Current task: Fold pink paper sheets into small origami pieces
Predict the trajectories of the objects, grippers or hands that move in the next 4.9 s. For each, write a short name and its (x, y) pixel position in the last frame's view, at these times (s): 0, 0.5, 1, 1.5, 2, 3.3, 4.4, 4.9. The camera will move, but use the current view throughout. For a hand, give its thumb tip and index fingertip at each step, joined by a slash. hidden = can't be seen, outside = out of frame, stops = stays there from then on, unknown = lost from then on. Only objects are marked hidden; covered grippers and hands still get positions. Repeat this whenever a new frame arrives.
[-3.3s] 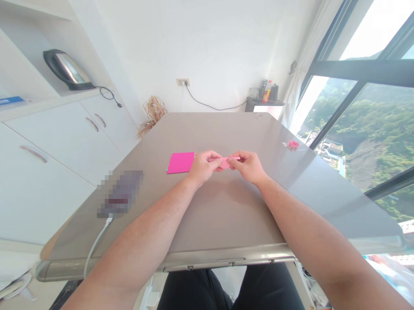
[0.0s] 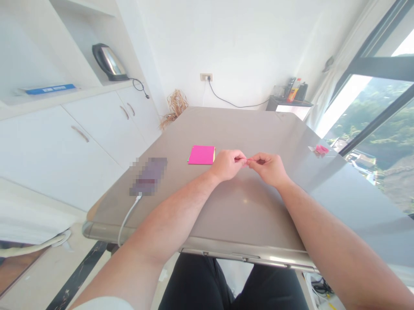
light pink folded paper: (246, 162) (247, 160) (244, 155) (246, 156) (244, 156) (245, 158) (244, 156) (244, 147)
left hand: (245, 161)/(246, 165) (242, 156)/(242, 159) (235, 149)/(234, 152) (243, 154)/(243, 158) (246, 154)/(243, 159) (245, 155)/(243, 160) (236, 152)/(237, 157) (249, 148)/(241, 150)
right hand: (248, 163)/(249, 165) (254, 158)/(255, 160) (254, 155)/(254, 158) (249, 159)/(248, 157) (249, 156)/(248, 160) (248, 158)/(248, 162) (253, 157)/(251, 162) (254, 152)/(250, 156)

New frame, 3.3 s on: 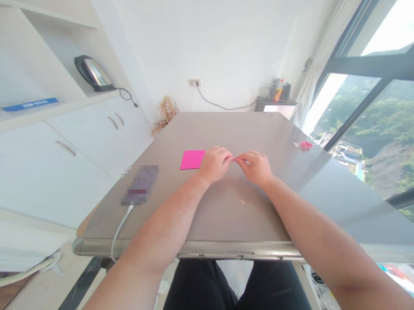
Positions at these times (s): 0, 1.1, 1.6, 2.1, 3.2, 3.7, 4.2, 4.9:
light pink folded paper: (234, 159) (232, 158) (231, 149) (231, 151) (239, 154) (239, 157) (236, 161) (236, 156)
left hand: (233, 157)/(232, 161) (224, 154)/(225, 159) (235, 150)/(229, 152) (235, 155)/(230, 153) (240, 162)/(238, 154) (240, 160)/(237, 154) (238, 158)/(237, 154) (233, 154)/(235, 149)
right hand: (236, 159)/(237, 163) (241, 158)/(240, 163) (241, 153)/(238, 157) (233, 160)/(232, 160) (240, 157)/(237, 157) (241, 158)/(238, 152) (238, 159)/(234, 154) (236, 162)/(233, 154)

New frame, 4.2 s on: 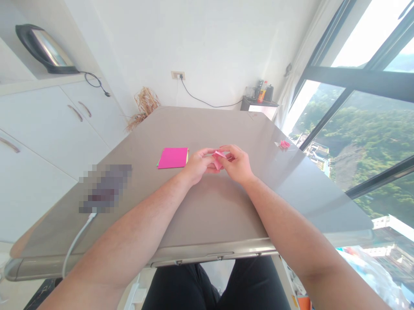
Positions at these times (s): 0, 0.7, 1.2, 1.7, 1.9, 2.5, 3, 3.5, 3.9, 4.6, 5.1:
left hand: (221, 157)/(221, 152) (216, 152)/(218, 147) (216, 156)/(216, 142) (215, 155)/(215, 143) (216, 155)/(216, 145) (217, 154)/(217, 145) (218, 150)/(220, 147) (219, 156)/(222, 152) (219, 154)/(222, 151) (224, 165)/(226, 163) (221, 156)/(218, 161)
right hand: (221, 158)/(217, 153) (219, 161)/(215, 153) (221, 160)/(216, 150) (219, 159)/(217, 157) (219, 159)/(217, 159) (218, 158)/(217, 159) (220, 156)/(217, 159) (220, 159)/(216, 162) (226, 154)/(225, 157) (229, 151)/(230, 153) (222, 156)/(222, 156)

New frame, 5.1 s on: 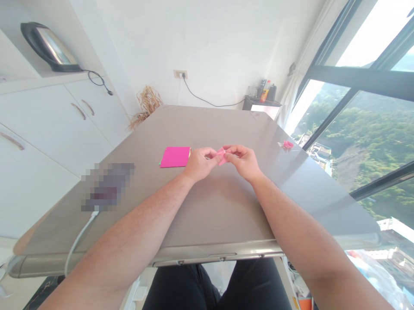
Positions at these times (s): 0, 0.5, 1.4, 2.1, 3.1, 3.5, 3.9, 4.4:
left hand: (223, 155)/(221, 161) (226, 157)/(225, 163) (223, 156)/(224, 162) (224, 159)/(224, 166) (224, 157)/(223, 163) (224, 154)/(221, 148) (225, 155)/(222, 153) (225, 154)/(222, 154)

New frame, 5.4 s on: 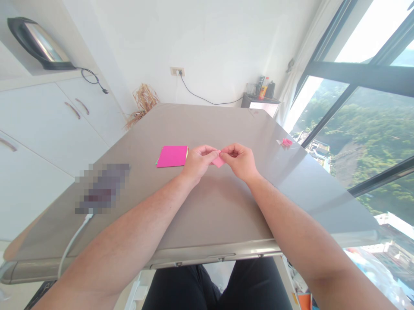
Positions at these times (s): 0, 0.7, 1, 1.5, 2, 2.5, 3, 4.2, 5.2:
light pink folded paper: (218, 158) (218, 160) (219, 166) (216, 156) (211, 151) (218, 155) (219, 157) (215, 144) (218, 143)
left hand: (221, 152)/(219, 153) (218, 153)/(219, 156) (218, 161)/(218, 163) (209, 151)/(211, 155) (206, 147)/(206, 150) (213, 149)/(211, 153) (214, 151)/(214, 155) (216, 150)/(211, 152) (219, 149)/(215, 154)
right hand: (221, 155)/(222, 156) (221, 155)/(223, 158) (221, 162)/(224, 165) (221, 158)/(224, 155) (222, 155)/(225, 153) (222, 150)/(226, 155) (221, 152)/(223, 156) (222, 153)/(222, 157) (220, 147)/(225, 153)

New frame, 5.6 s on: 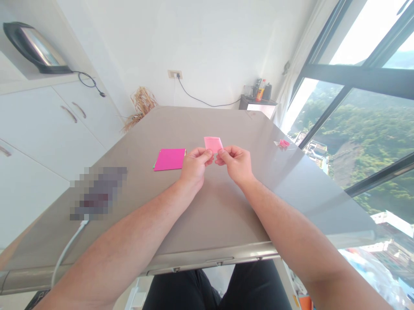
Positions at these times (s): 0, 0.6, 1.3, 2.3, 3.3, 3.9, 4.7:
light pink folded paper: (213, 146) (218, 147) (219, 148) (216, 155) stops
right hand: (219, 150)/(219, 156) (220, 148)/(222, 155) (223, 146)/(224, 152) (216, 155)/(217, 161) stops

